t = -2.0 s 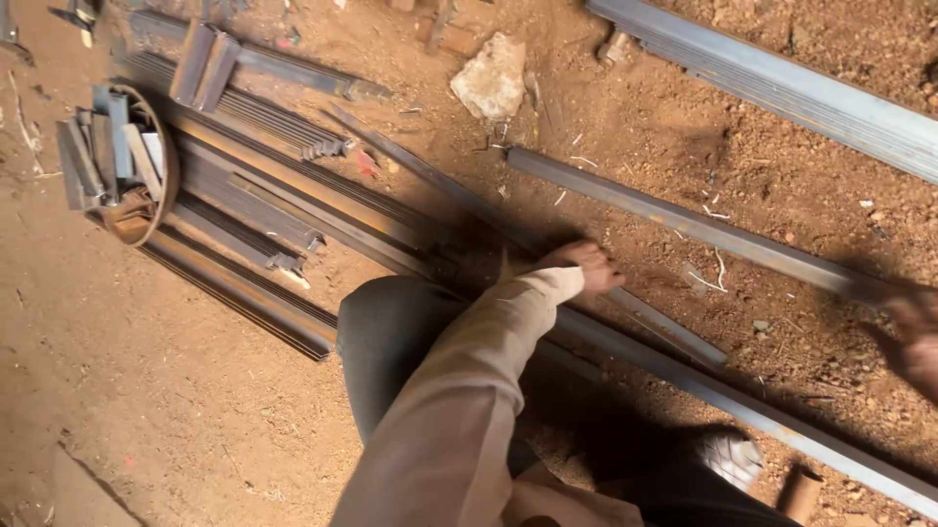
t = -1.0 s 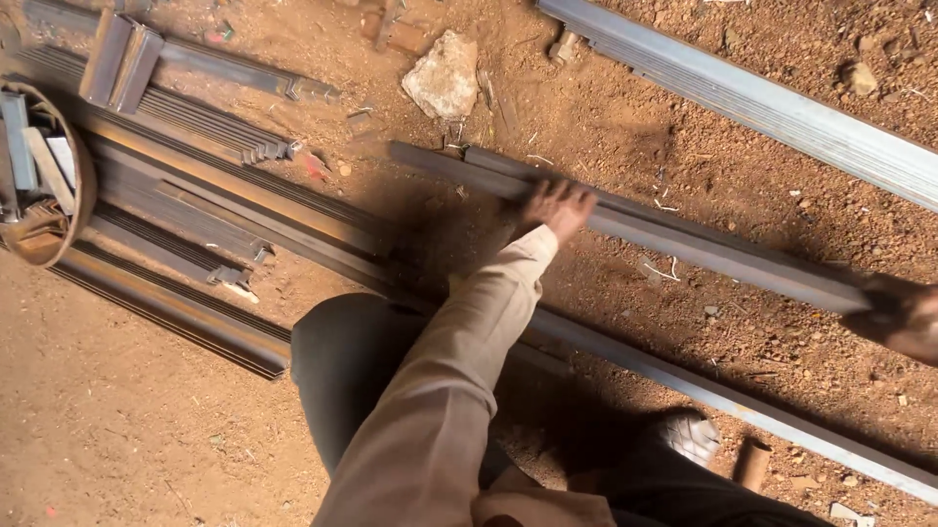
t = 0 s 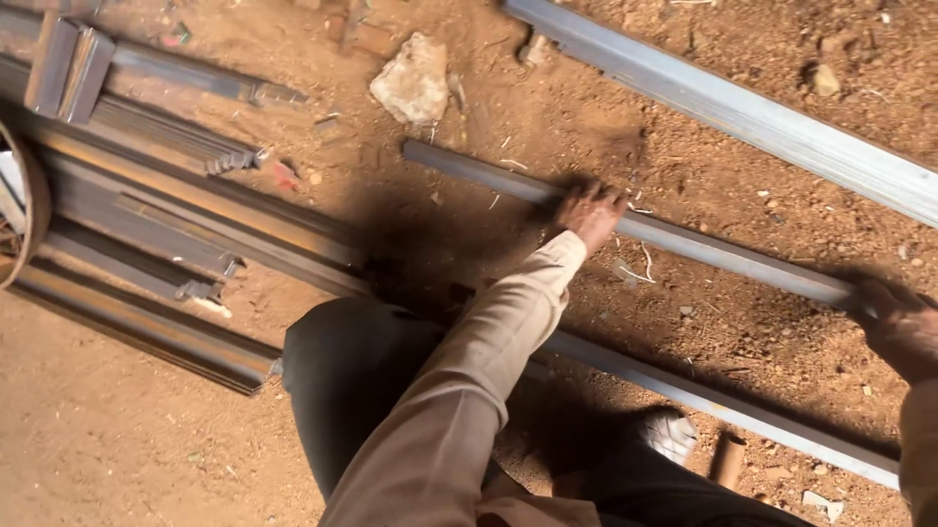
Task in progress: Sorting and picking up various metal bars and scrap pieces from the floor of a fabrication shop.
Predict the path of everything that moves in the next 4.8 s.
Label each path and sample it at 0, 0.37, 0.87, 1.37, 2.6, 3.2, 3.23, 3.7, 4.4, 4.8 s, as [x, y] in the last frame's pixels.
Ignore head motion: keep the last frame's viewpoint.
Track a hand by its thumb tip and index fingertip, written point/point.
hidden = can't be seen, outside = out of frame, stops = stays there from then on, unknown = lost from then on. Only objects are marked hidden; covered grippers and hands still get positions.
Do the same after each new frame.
single grey steel angle bar: [633, 224] [630, 221] [658, 231] [652, 222] [647, 214] stops
bundle of long nested steel angle bars: [762, 423] [762, 423] [762, 423] [762, 423] [762, 423] [793, 425] [794, 426] [768, 413] [754, 419] [741, 413]
left hand: [604, 219]/[627, 193] [614, 217]/[628, 201] [608, 211]/[625, 197] [607, 228]/[629, 203] [655, 421]/[650, 407] [517, 319]/[523, 300] [518, 319]/[525, 299] [531, 310]/[535, 296] [551, 333]/[570, 306] [572, 342]/[589, 322]

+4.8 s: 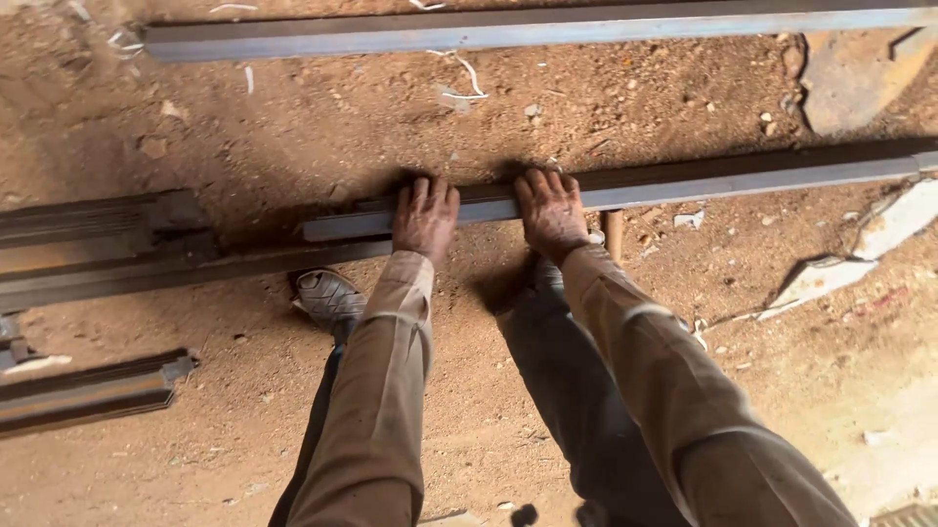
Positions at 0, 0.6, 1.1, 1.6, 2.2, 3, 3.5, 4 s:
bundle of long nested steel angle bars: [623, 187] [638, 199] [635, 202] [632, 212] [665, 249] [597, 512] outside outside
left hand: [444, 215]/[451, 186] [448, 221]/[449, 187] [446, 225]/[449, 188] [445, 245]/[456, 200] [471, 311]/[480, 269] outside outside outside
right hand: [535, 210]/[524, 179] [610, 194]/[603, 169] [614, 207]/[605, 169] [610, 216]/[606, 180] [779, 268]/[778, 258] unknown

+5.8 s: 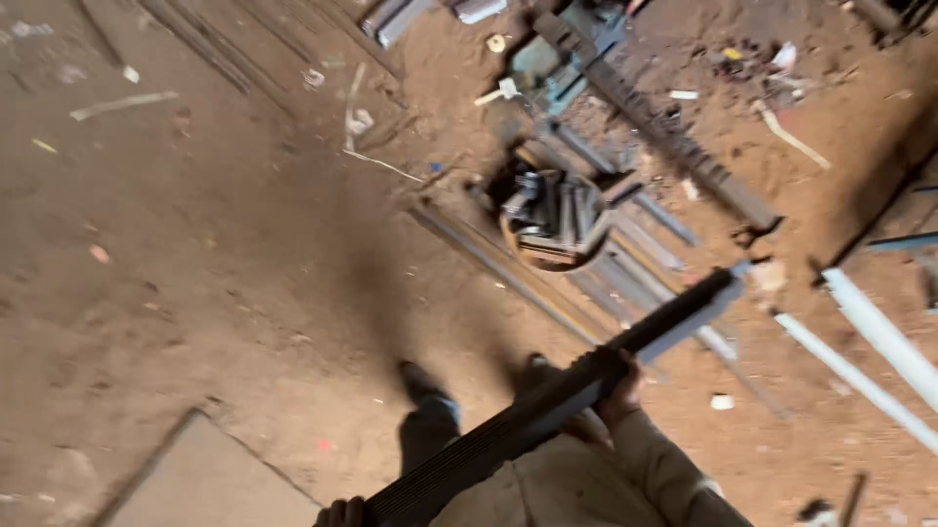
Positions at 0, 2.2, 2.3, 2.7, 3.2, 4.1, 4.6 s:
bundle of long nested steel angle bars: [513, 430] [518, 94] [526, 105] [540, 94] [542, 151] [528, 159] [521, 150]
right hand: [625, 351]/[599, 347] [585, 69]/[575, 76] [592, 69]/[584, 78] [583, 64]/[584, 76] [427, 234]/[431, 233] [442, 204]/[435, 212] [435, 212]/[430, 218]

